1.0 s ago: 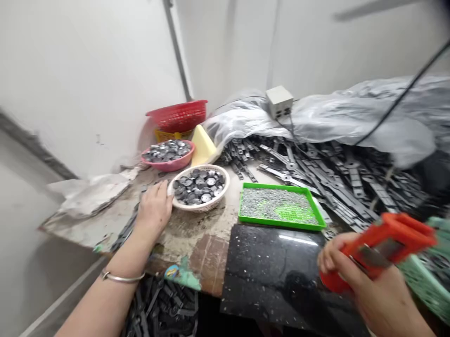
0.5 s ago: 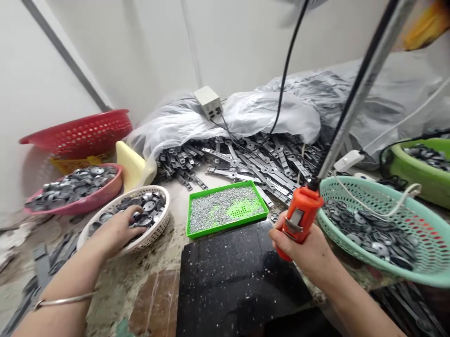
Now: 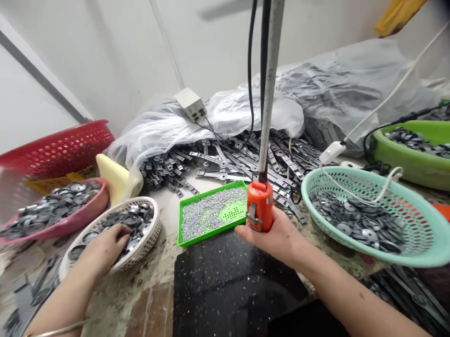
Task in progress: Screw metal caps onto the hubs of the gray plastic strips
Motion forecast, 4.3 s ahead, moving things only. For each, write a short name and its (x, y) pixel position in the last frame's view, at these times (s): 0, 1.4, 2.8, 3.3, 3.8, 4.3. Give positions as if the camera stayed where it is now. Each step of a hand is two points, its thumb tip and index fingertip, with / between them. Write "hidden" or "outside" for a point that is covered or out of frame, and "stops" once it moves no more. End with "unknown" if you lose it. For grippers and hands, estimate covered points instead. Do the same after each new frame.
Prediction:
orange electric screwdriver: (259, 208) (262, 185) stops
round metal disc: hidden hidden hidden (224, 295) (237, 290) (234, 291)
round metal disc: hidden hidden (221, 304) (232, 315) (237, 321) (249, 321)
left hand: (128, 230)/(131, 233) (226, 269)/(230, 265) (230, 306)/(219, 283) (238, 324)/(232, 309) (249, 332)/(239, 317) (239, 299)/(217, 275)
right hand: (239, 230)/(254, 228) (252, 272)/(244, 253) (232, 255)/(224, 254) (233, 294)/(224, 276) (251, 287)/(241, 282) (241, 260)/(234, 253)

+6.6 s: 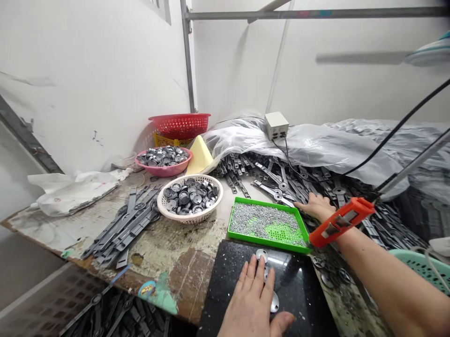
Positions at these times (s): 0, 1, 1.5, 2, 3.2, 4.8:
gray plastic strip: hidden hidden (357, 221) hidden (282, 272) (266, 256)
left hand: (288, 321)/(276, 271) (285, 315)/(274, 267) (281, 309)/(276, 267) (277, 301)/(272, 265) (238, 292)/(236, 287) (259, 280)/(259, 253)
right hand: (296, 204)/(311, 199) (350, 216)/(351, 212) (352, 222)/(351, 224) unknown

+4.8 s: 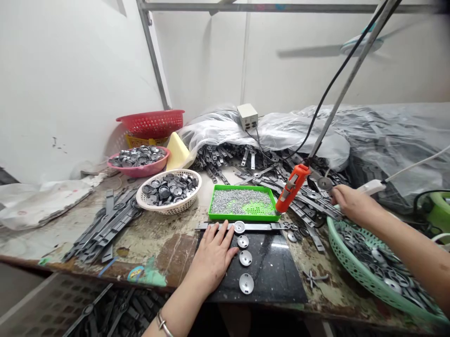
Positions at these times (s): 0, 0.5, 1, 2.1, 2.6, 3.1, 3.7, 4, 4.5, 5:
gray plastic strip: (326, 183) (252, 241) (244, 242) stops
gray plastic strip: hidden hidden hidden hidden (318, 190) (292, 216) (248, 260) (244, 257) stops
gray plastic strip: hidden hidden hidden hidden hidden hidden hidden hidden (322, 194) (343, 241)
left hand: (235, 248)/(235, 227) (218, 245)/(219, 242) (229, 255)/(233, 240) (231, 257)/(235, 241) (229, 257)/(229, 237) (221, 253)/(222, 239) (223, 268)/(228, 253) (222, 263)/(230, 255) (212, 259)/(222, 249) (215, 266)/(221, 249)
right hand: (332, 189)/(335, 202) (271, 252)/(258, 238) (261, 246)/(250, 241) (277, 233)/(271, 225) (314, 191)/(318, 201) unknown

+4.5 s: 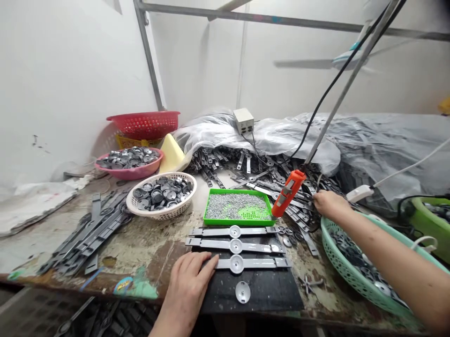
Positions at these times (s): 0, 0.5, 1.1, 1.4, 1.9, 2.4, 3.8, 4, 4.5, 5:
gray plastic strip: (316, 198) (338, 247) (247, 297) stops
spoked metal cap: hidden hidden hidden hidden (288, 239) (257, 229) (237, 233) stops
spoked metal cap: hidden hidden hidden hidden hidden hidden (289, 224) (260, 240) (237, 247) (238, 248)
left hand: (207, 268)/(218, 257) (211, 275)/(217, 257) (199, 314)/(203, 308) (231, 314)/(237, 289) (251, 277)/(235, 247) unknown
right hand: (315, 199)/(315, 204) (335, 265)/(326, 236) (263, 302)/(249, 286) (261, 301)/(250, 286) (289, 243)/(287, 240) (260, 231)/(256, 228) (290, 230)/(287, 225) (265, 245)/(260, 240) (239, 253)/(234, 253) (286, 229)/(282, 227)

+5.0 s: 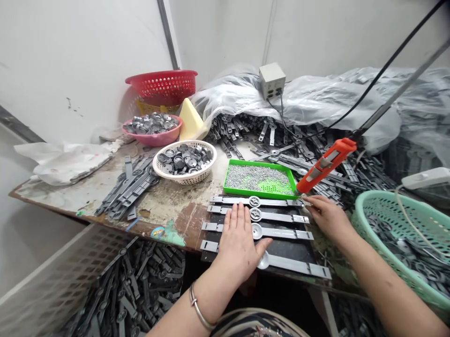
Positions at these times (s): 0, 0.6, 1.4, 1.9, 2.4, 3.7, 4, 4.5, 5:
orange electric screwdriver: (326, 166) (326, 166) (326, 166) (326, 166) (326, 166) (326, 166) (329, 165) (327, 161) (327, 135)
spoked metal cap: (307, 201) (276, 226) (256, 228) stops
spoked metal cap: hidden hidden hidden (322, 219) (294, 236) (261, 256) stops
left hand: (271, 237)/(247, 208) (280, 256)/(250, 214) (280, 271)/(249, 223) unknown
right hand: (310, 203)/(304, 201) (282, 231)/(276, 226) (258, 240)/(252, 231) (322, 221)/(318, 214) (303, 249)/(295, 238) (315, 227)/(312, 206) (317, 180)/(324, 166) (304, 164)/(306, 166) (298, 141)/(307, 143)

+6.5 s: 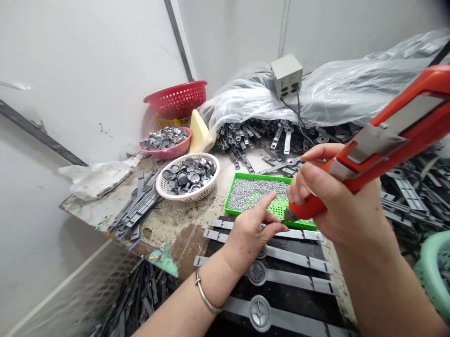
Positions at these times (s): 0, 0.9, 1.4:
left hand: (285, 227)/(278, 194) (292, 252)/(275, 206) (287, 245)/(287, 243)
right hand: (299, 166)/(307, 158) (320, 194)/(332, 182) (317, 199)/(327, 185)

